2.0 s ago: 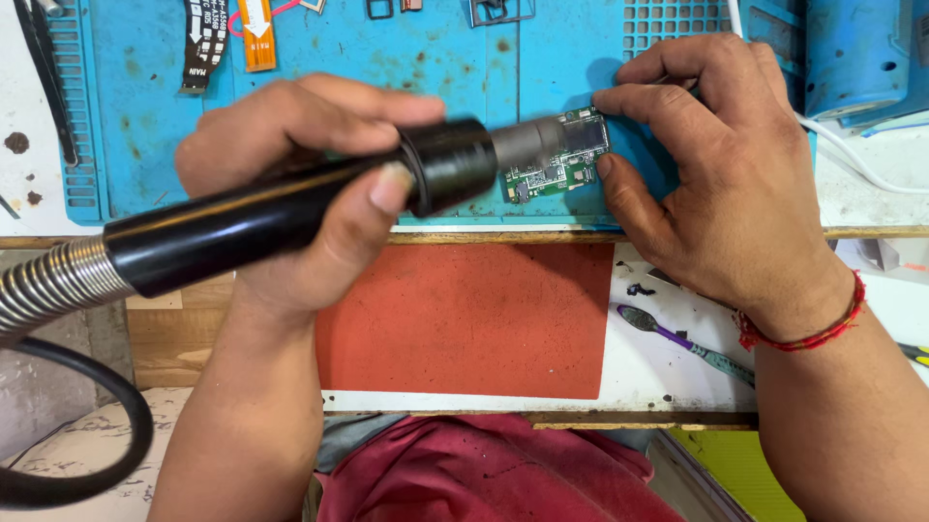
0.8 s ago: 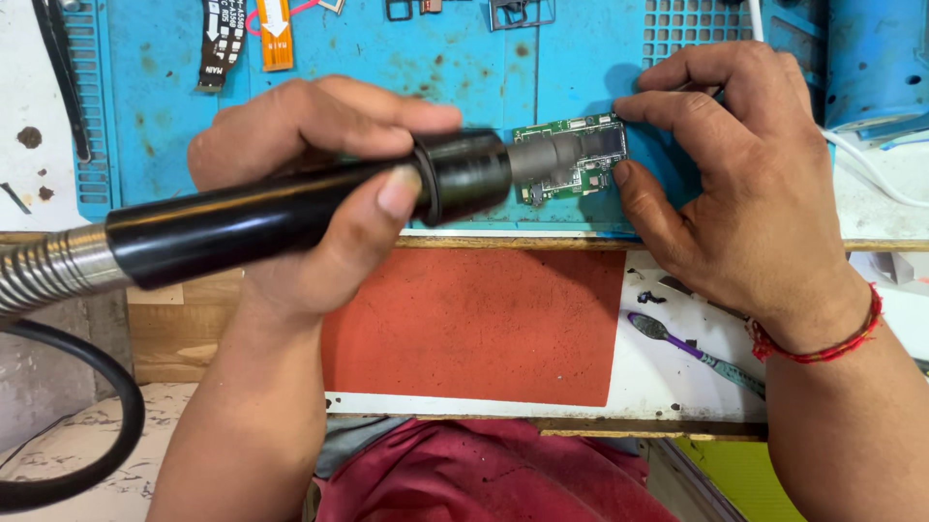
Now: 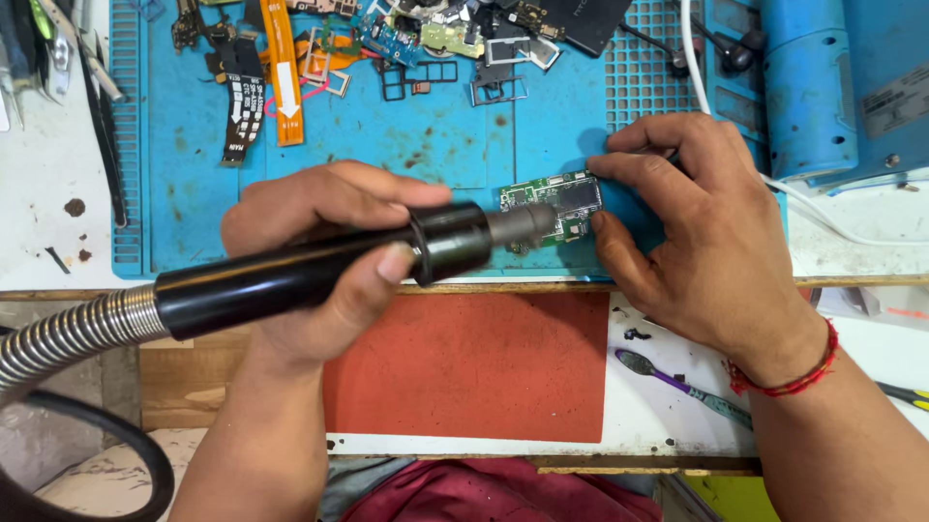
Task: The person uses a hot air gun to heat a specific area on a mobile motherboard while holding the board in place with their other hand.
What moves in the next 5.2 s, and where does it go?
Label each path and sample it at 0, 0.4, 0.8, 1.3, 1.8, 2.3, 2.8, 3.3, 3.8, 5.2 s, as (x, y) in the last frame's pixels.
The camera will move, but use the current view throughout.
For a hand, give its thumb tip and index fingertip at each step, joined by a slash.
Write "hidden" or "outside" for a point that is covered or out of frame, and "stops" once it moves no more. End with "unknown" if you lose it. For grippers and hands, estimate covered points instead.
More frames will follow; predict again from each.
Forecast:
black hot air gun with metal nozzle: (331, 271) (323, 258) (321, 268) (318, 250) (310, 261) (317, 276) (314, 277) (306, 260) (308, 244) (308, 256)
left hand: (404, 246)/(393, 220) (404, 231)/(385, 209) (396, 237)/(383, 213) (398, 227)/(383, 210) (401, 251)/(382, 224) (390, 249)/(373, 222) (381, 247)/(369, 224) (377, 236)/(372, 215) (364, 212)/(366, 204) (384, 221)/(375, 215)
right hand: (601, 218)/(598, 168) (601, 220)/(595, 172) (600, 220)/(594, 172) (599, 220)/(593, 173) (606, 217)/(602, 171) (626, 230)/(615, 194) (627, 228)/(615, 190) (612, 214)/(608, 175) (612, 215)/(608, 167) (608, 214)/(604, 166)

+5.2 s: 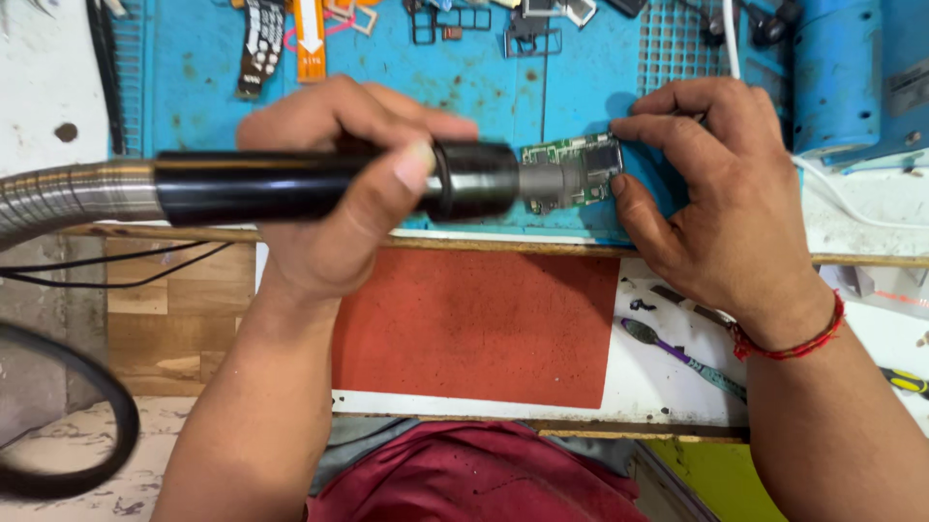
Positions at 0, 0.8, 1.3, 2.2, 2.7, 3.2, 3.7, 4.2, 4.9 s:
black hot air gun with metal nozzle: (337, 184) (336, 176) (340, 181) (345, 190) (335, 172) (343, 181) (356, 194) (353, 185) (355, 195)
left hand: (419, 151)/(404, 151) (418, 149)/(407, 148) (418, 139)/(400, 149) (419, 155)/(406, 150) (411, 143)/(398, 148) (422, 150)/(403, 144) (435, 162)/(414, 163) (436, 158)/(413, 144) (443, 167)/(424, 152)

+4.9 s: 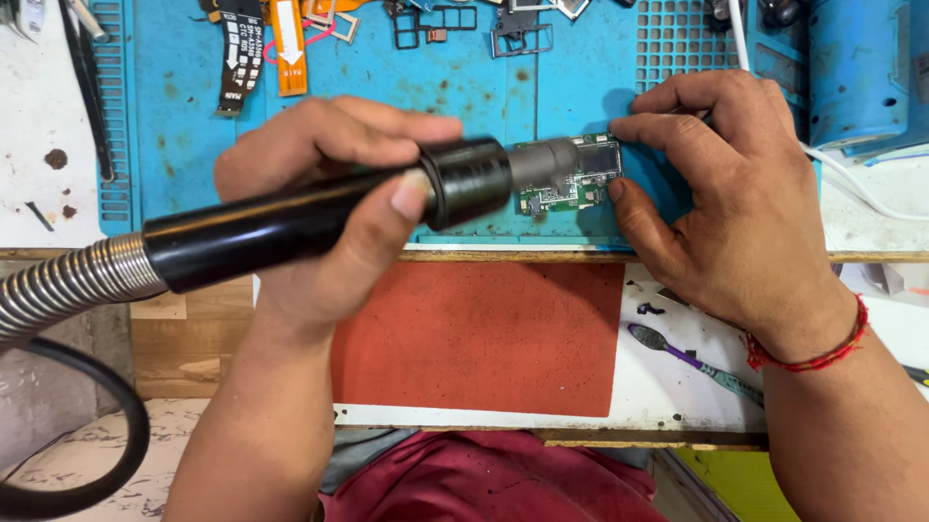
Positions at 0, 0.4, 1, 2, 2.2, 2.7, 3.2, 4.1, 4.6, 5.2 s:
left hand: (422, 185)/(406, 166) (421, 191)/(405, 170) (417, 194)/(402, 174) (417, 193)/(401, 173) (414, 188)/(398, 168) (403, 178)/(388, 166) (415, 182)/(396, 177) (421, 201)/(404, 180) (419, 185)/(396, 173) (419, 190)/(399, 172)

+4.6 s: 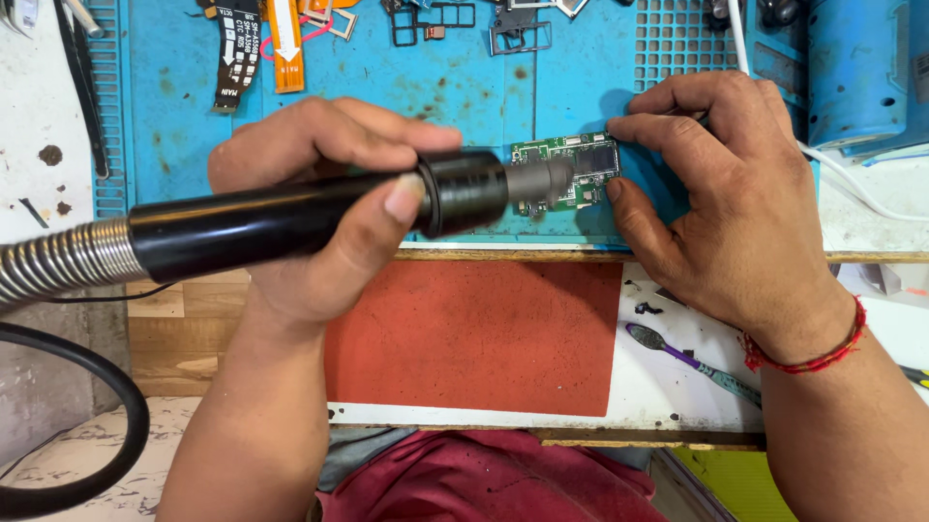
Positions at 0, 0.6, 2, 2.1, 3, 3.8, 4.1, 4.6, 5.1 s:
black hot air gun with metal nozzle: (322, 216) (326, 217) (321, 214) (319, 211) (327, 207) (321, 221) (316, 217) (344, 221) (341, 222)
left hand: (414, 182)/(391, 170) (413, 187)/(394, 169) (409, 179)/(388, 169) (407, 174)/(388, 158) (424, 178)/(399, 164) (412, 183)/(392, 165) (406, 180)/(385, 169) (438, 199)/(407, 172) (434, 198)/(403, 172)

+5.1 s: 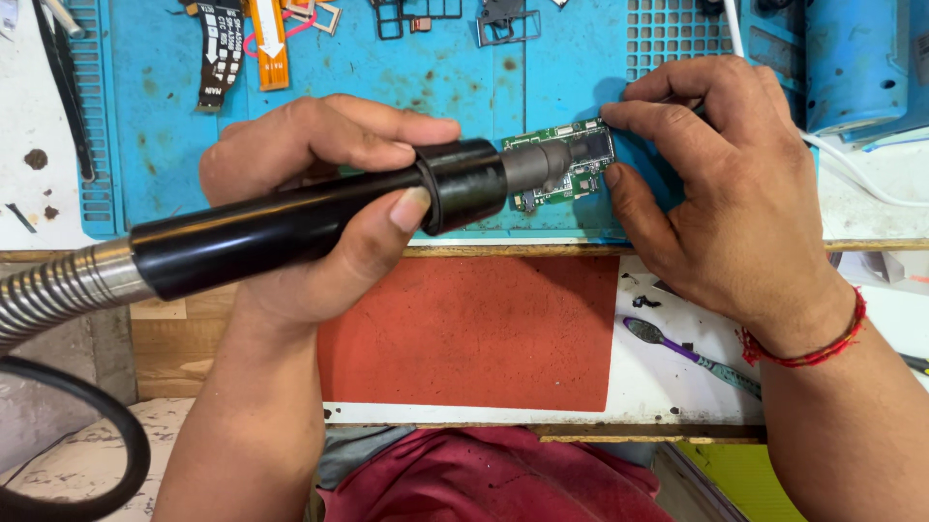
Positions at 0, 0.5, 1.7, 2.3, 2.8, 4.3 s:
black hot air gun with metal nozzle: (322, 219) (320, 227) (318, 231) (312, 236) (307, 227) (312, 234)
left hand: (417, 193)/(386, 166) (418, 198)/(392, 169) (409, 196)/(387, 172) (393, 210)/(371, 187) (382, 206)/(362, 184) (396, 207)/(376, 178)
right hand: (614, 170)/(613, 113) (615, 172)/(613, 115) (608, 190)/(602, 125) (636, 213)/(625, 163) (647, 209)/(636, 166) (636, 190)/(637, 150)

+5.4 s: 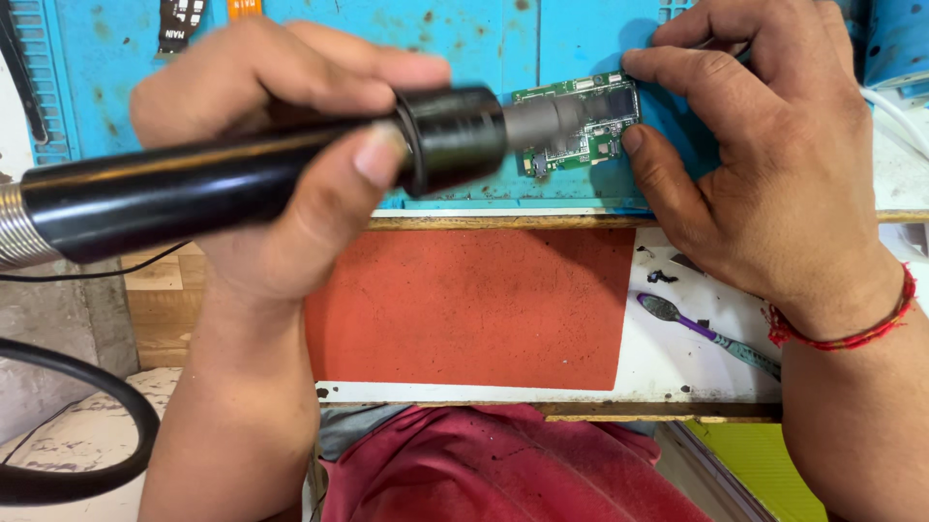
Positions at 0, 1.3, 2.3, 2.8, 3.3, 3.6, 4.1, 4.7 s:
black hot air gun with metal nozzle: (279, 174) (275, 178) (295, 148) (307, 160) (275, 159) (262, 141) (266, 138) (278, 156)
left hand: (385, 135)/(354, 117) (379, 154)/(351, 131) (379, 123)/(364, 98) (390, 128)/(375, 103) (365, 103)/(356, 95) (361, 98)/(353, 88) (363, 91)/(354, 92) (375, 99)/(362, 96)
right hand: (654, 136)/(653, 84) (664, 156)/(654, 101) (650, 121)/(659, 31) (646, 118)/(652, 31) (636, 125)/(636, 46) (629, 117)/(630, 39) (631, 119)/(632, 41) (638, 120)/(641, 35)

